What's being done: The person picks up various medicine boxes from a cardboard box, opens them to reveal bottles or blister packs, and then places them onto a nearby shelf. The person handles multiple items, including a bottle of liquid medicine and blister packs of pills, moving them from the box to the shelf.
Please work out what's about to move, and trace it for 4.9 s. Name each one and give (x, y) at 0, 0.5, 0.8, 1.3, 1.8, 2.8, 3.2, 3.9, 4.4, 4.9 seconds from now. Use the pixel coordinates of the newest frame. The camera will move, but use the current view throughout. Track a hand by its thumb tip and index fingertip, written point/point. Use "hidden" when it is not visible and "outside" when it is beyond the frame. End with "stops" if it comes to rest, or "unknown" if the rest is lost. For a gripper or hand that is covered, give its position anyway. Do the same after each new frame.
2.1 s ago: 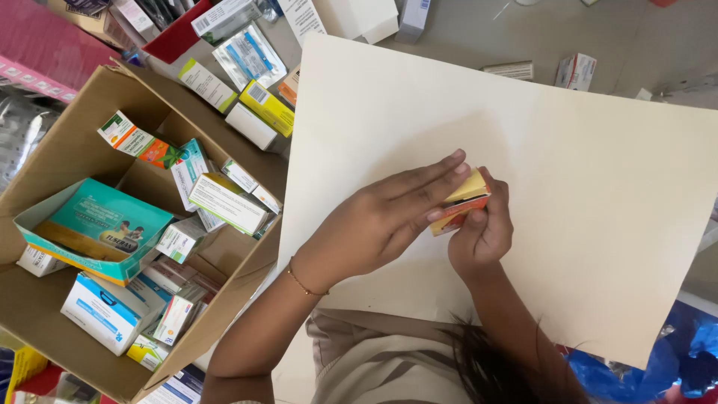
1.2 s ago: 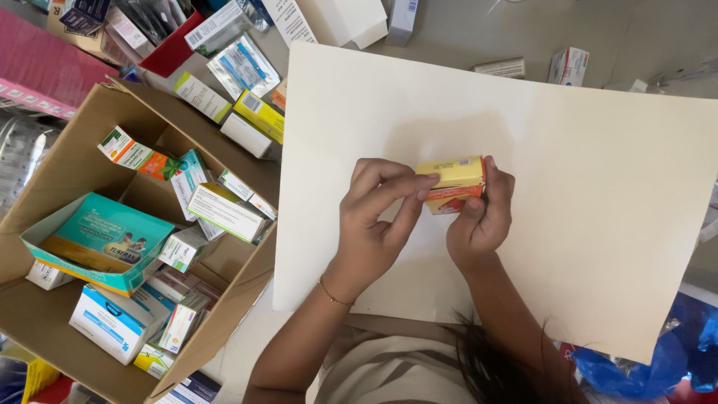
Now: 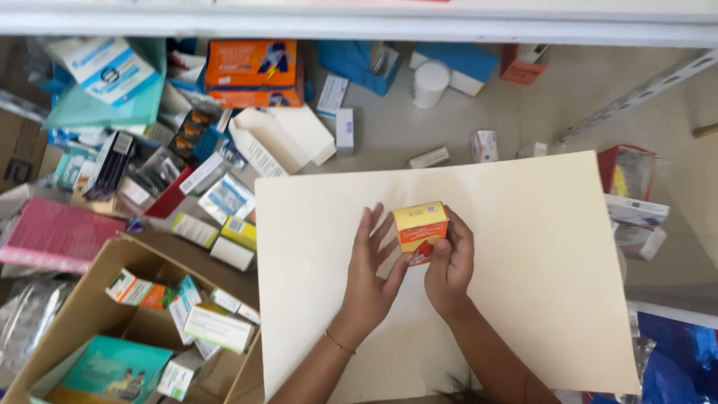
yellow and orange medicine box: (422, 231) (517, 158) (593, 14) outside outside outside outside outside outside outside
left hand: (407, 255)/(371, 207) (492, 183)/(486, 150) (558, 35)/outside (544, 11)/outside (550, 23)/outside (539, 17)/outside (534, 1)/outside outside outside outside
right hand: (442, 240)/(445, 211) (525, 175)/(535, 158) (585, 48)/(612, 19) (557, 0)/outside (555, 4)/outside (555, 16)/outside outside outside outside outside

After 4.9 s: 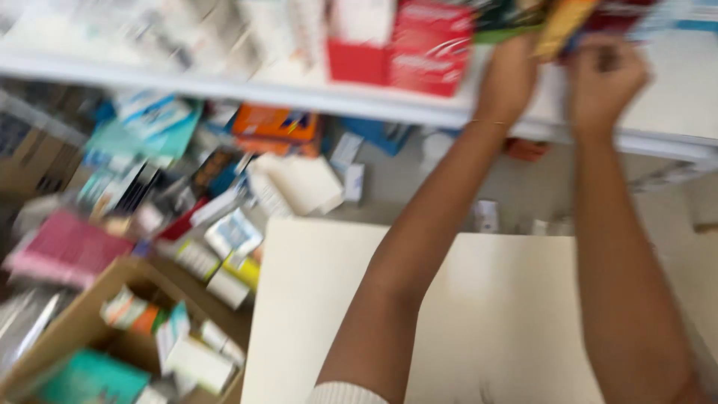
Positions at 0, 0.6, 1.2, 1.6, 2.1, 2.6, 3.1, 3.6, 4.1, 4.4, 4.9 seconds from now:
green, white and orange medicine box: (132, 313) (132, 313) (127, 276) (140, 320) (364, 294) (404, 292) (390, 283) stops
left hand: (533, 50)/(541, 40) (203, 209)/(194, 196) (162, 269)/(121, 274) (179, 302)/(117, 303) (353, 323)/(327, 288) (398, 327)/(384, 275) (370, 304)/(370, 265) (372, 305)/(380, 268) (375, 303)/(377, 264) (375, 304)/(379, 265) (377, 307)/(383, 268)
right hand: (592, 46)/(587, 46) (279, 216)/(276, 212) (175, 297)/(167, 292) (183, 352)/(173, 276) (373, 330)/(394, 278) (446, 285)/(422, 246) (417, 302)/(413, 252) (424, 303)/(413, 255) stops

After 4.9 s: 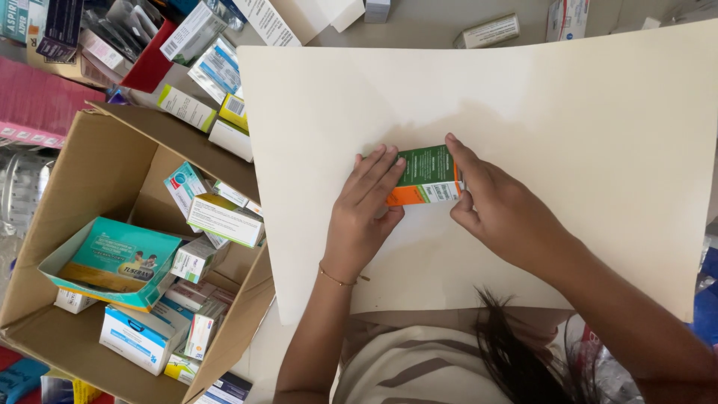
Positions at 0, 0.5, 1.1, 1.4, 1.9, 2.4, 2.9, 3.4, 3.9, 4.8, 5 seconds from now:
green, white and orange medicine box: (423, 176) (423, 177) (424, 176) (421, 184) (408, 201) (396, 211) (403, 214) (403, 213) (400, 215) (400, 208) (405, 208)
clear plastic measuring cup: hidden hidden hidden hidden hidden hidden hidden hidden (399, 218) (409, 214) (415, 215)
dark medicine bottle with white cap: hidden hidden hidden hidden hidden hidden hidden hidden (398, 219) (407, 215) (414, 217)
left hand: (400, 208)/(405, 160) (401, 207)/(402, 163) (398, 205)/(405, 164) (397, 211)/(399, 166) (392, 220)/(383, 171) (390, 207)/(371, 164) (423, 240)/(391, 177) (360, 231)/(382, 174) (349, 211)/(380, 173) (365, 213)/(380, 167) (375, 212)/(386, 168)
right hand: (462, 202)/(452, 139) (470, 199)/(460, 142) (471, 193)/(465, 143) (489, 199)/(475, 152) (480, 156)/(478, 141) (408, 202)/(406, 144) (421, 188)/(411, 136) (390, 220)/(409, 133) (439, 237)/(417, 149) (424, 239)/(406, 203) (428, 237)/(414, 201)

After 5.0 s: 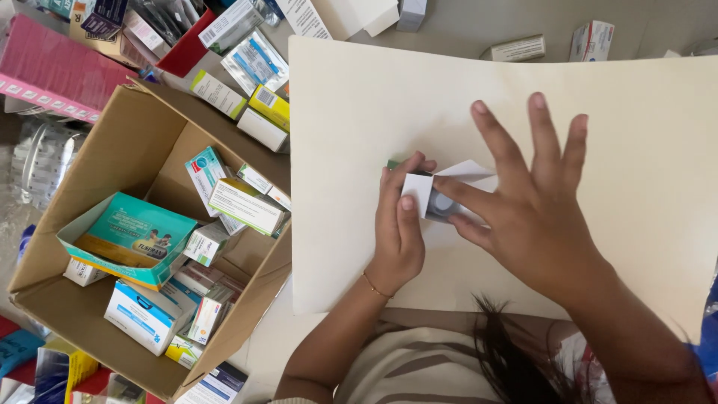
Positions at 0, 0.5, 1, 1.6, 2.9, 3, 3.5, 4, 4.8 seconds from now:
green, white and orange medicine box: (434, 194) (432, 197) (402, 187) (403, 195) (407, 156) (405, 160) (401, 157) stops
clear plastic measuring cup: (443, 202) (510, 186) (462, 192) (403, 164) (345, 53) (340, 61) (357, 65) (382, 72) (364, 82)
dark medicine bottle with white cap: (442, 203) (431, 198) (404, 189) hidden (421, 101) (425, 100) (421, 92) stops
left hand: (406, 195)/(418, 156) (394, 199)/(406, 159) (356, 203)/(367, 155) (405, 197)/(394, 185) (354, 86)/(359, 77) (356, 91)/(356, 82) (363, 100)/(361, 87) (377, 96)/(375, 68) (383, 102)/(335, 54)
right hand: (452, 225)/(443, 189) (525, 216)/(515, 169) (486, 219)/(479, 163) (438, 186)/(427, 157) (442, 75)/(429, 69) (451, 67)/(433, 63) (465, 29)/(435, 41) (469, 22)/(417, 49) (422, 87)/(417, 43)

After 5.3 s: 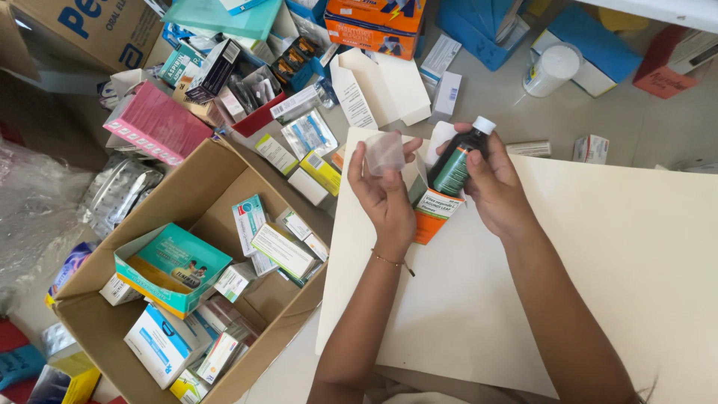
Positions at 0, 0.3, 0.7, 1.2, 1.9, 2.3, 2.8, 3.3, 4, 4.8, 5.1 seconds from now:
green, white and orange medicine box: (434, 213) (435, 214) (431, 216) (421, 226) (420, 240) (427, 248) (429, 267) (425, 270) (417, 238) (423, 222) (426, 223)
clear plastic measuring cup: (385, 153) (386, 159) (371, 183) (387, 168) (418, 163) (441, 151) (441, 160) (443, 165) (496, 185) (457, 210) (444, 217)
dark medicine bottle with white cap: (459, 162) (459, 162) (456, 166) (440, 174) (419, 188) (431, 185) (430, 192) (429, 197) (463, 213) (442, 216) (434, 220)
left hand: (396, 171)/(363, 142) (411, 173)/(366, 143) (353, 208)/(381, 158) (377, 189)/(380, 139) (390, 178)/(411, 140) (423, 197)/(397, 145) (400, 216)/(374, 185) (443, 291)/(379, 219) (428, 266)/(403, 253) (428, 242)/(402, 222) (428, 243)/(401, 219)
right hand: (477, 150)/(462, 127) (480, 150)/(462, 128) (476, 155)/(459, 131) (441, 180)/(440, 140) (416, 213)/(445, 128) (433, 198)/(457, 129) (424, 192)/(449, 145) (430, 194)/(447, 153) (472, 232)/(506, 170) (427, 242)/(471, 203) (426, 245)/(450, 206)

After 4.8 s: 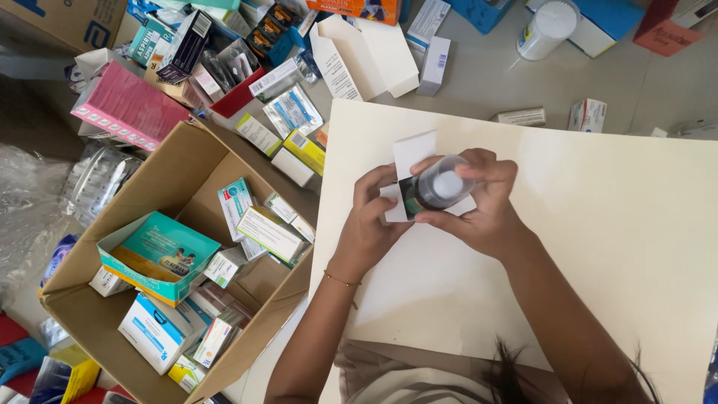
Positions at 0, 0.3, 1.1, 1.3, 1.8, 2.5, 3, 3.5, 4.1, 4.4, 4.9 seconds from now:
clear plastic measuring cup: (445, 183) (433, 191) (418, 193) (418, 196) hidden hidden hidden hidden hidden hidden hidden
left hand: (421, 217)/(390, 199) (421, 218)/(388, 196) (416, 219)/(386, 196) (414, 220)/(380, 195) (416, 224)/(408, 193) (420, 221)/(394, 181) (406, 215)/(410, 186) (397, 218)/(408, 209) (405, 221)/(404, 214) (411, 213)/(406, 208) (406, 221)/(409, 229)
right hand: (416, 218)/(459, 175) (417, 222)/(438, 179) (419, 220)/(424, 211) (429, 219)/(450, 177) (429, 214)/(436, 191) (431, 219)/(435, 182) (421, 213)/(425, 191) (424, 218)/(424, 205) (421, 218)/(423, 216) (418, 218)/(420, 214) (415, 231)/(416, 226)

